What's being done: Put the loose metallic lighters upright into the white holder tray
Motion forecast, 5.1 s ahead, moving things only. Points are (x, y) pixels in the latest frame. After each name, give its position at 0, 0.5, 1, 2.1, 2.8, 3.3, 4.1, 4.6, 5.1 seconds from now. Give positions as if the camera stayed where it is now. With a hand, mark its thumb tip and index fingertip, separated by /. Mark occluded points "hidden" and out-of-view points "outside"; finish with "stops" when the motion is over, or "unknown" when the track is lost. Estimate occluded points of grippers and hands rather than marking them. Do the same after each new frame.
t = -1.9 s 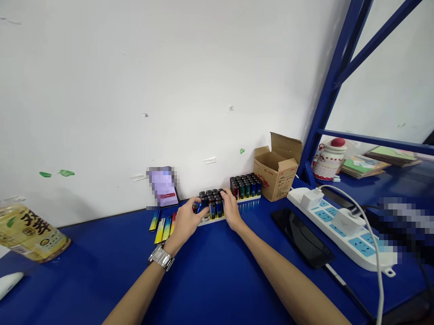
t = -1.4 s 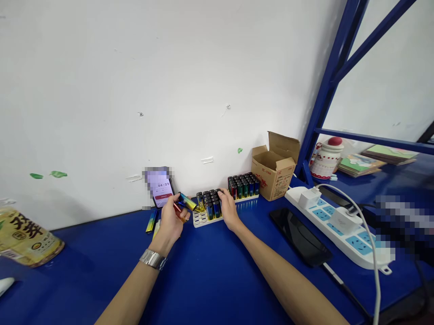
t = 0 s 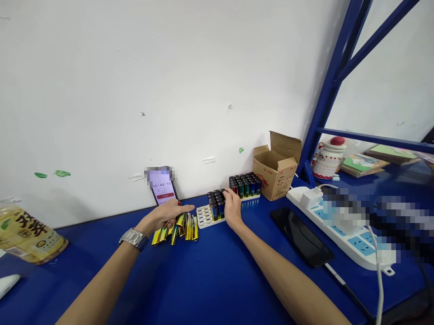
second bunch of metallic lighters: hidden hidden hidden (216, 210) (212, 206) (203, 201) (178, 222) (174, 226) hidden
third bunch of metallic lighters: hidden hidden hidden hidden hidden hidden (216, 208) (216, 208) (199, 194)
left hand: (193, 205)/(180, 204) (187, 212)/(187, 204) (195, 213)/(187, 204) (207, 221)/(200, 205) (221, 214)/(220, 194) (203, 187)/(205, 193) (181, 203)/(179, 210) (209, 209)/(206, 193) (198, 186)/(199, 188)

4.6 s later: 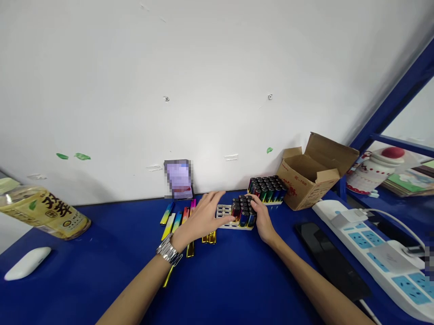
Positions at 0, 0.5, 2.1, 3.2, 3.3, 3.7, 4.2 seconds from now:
third bunch of metallic lighters: (236, 211) (220, 196) (182, 222) hidden hidden hidden hidden
left hand: (229, 214)/(225, 193) (221, 188)/(220, 189) (195, 219)/(189, 205) (249, 222)/(248, 219) (250, 223)/(249, 222) (245, 217)/(244, 217) (246, 213)/(243, 205)

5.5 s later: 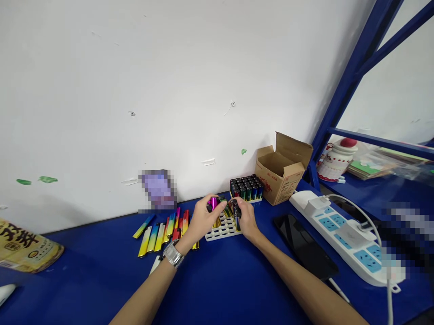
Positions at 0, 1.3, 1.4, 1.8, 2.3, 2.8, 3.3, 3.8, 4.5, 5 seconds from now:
white holder tray: (222, 227) (222, 227) (222, 227) (233, 212) (206, 232) (192, 228) (186, 227) (183, 229) (178, 292) (186, 288)
fourth bunch of metallic lighters: (216, 206) (199, 236) (200, 236) hidden hidden hidden hidden hidden hidden hidden
fifth bunch of metallic lighters: (237, 213) (242, 205) (242, 206) (252, 202) (230, 226) (241, 220) (224, 231) (218, 245) (218, 245) hidden
silver and gold lighter: hidden hidden hidden hidden hidden (216, 231) (210, 230) (209, 230) (236, 212) (211, 255)
left hand: (226, 201)/(223, 201) (207, 217)/(209, 215) (209, 217)/(211, 216) (218, 228)/(218, 219) (220, 227)/(201, 219) (207, 220)/(191, 209) (199, 216)/(185, 208) (194, 220)/(185, 214) (182, 309)/(184, 265) unknown
right hand: (240, 199)/(230, 206) (236, 206)/(236, 194) (232, 212)/(236, 196) (248, 200)/(250, 193) (232, 215)/(239, 210) (244, 207)/(251, 204) (217, 214)/(219, 203) (213, 222)/(212, 226) (232, 199)/(233, 207) (205, 265)/(198, 257)

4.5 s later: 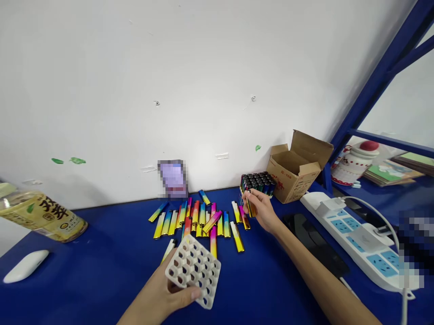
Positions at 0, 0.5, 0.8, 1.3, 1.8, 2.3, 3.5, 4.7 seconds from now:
white holder tray: (194, 270) (201, 268) (205, 267) (211, 265) (211, 274) (206, 254) (198, 258) (198, 258)
silver and gold lighter: (248, 204) (222, 242) (223, 244) (226, 233) (232, 235) (226, 229) (196, 242) (185, 242)
white and gold lighter: (169, 250) (169, 250) (169, 250) (169, 250) (169, 250) (169, 250) (152, 240) (171, 252)
right hand: (246, 192)/(245, 200) (217, 250)/(210, 243) (219, 249)/(216, 246) (225, 238)/(228, 244) (233, 239)/(235, 244) (221, 216)/(222, 231) (189, 238)/(203, 247) (211, 228)/(210, 226)

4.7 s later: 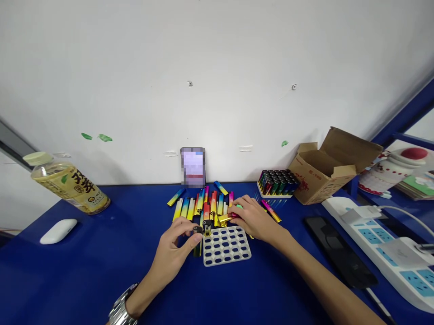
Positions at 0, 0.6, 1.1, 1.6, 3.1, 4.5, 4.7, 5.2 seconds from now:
white and gold lighter: (198, 237) (205, 233) stops
red and gold lighter: (229, 217) (242, 211) (243, 217) (243, 215) (208, 241) stops
metallic gradient lighter: (178, 210) (178, 210) (178, 210) (178, 212) (176, 235) (205, 244) (205, 249) (205, 249)
pink and gold lighter: hidden hidden hidden hidden (241, 216) (244, 210) (245, 207) (250, 215)
left hand: (201, 233)/(200, 232) (205, 235)/(207, 231) (197, 231)/(196, 242) (179, 219)/(178, 223) (181, 221)/(178, 244) (207, 247)/(203, 252) (198, 238)/(190, 251) (189, 171)/(191, 172)
right hand: (232, 218)/(229, 216) (248, 195)/(239, 204) (232, 215)/(247, 228) (232, 212)/(242, 224) (209, 239)/(228, 245) (245, 198)/(245, 200) (240, 202)/(238, 209) (239, 208)/(251, 226)

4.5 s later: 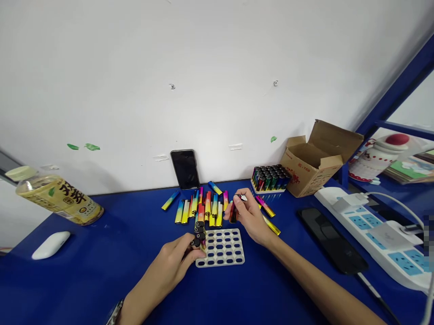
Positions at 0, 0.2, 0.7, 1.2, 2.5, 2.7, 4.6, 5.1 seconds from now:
pink and gold lighter: (235, 209) (235, 205) (240, 213) hidden (206, 251) (203, 254) (196, 263) (196, 263)
blue and gold lighter: (170, 201) (170, 201) (170, 201) (172, 197) (166, 218) (165, 218) (201, 180) (200, 179)
magenta and gold lighter: (225, 200) (225, 200) (225, 200) (225, 200) (225, 200) (225, 200) (224, 178) (229, 178)
left hand: (201, 249)/(197, 253) (190, 240)/(184, 253) (180, 174)/(182, 175) (174, 196)/(170, 195) (176, 217)/(170, 217) (174, 213)/(174, 218) (202, 167)/(197, 175) (201, 165)/(198, 175)
right hand: (235, 196)/(236, 198) (230, 200)/(230, 208) (230, 207)/(242, 224) unknown

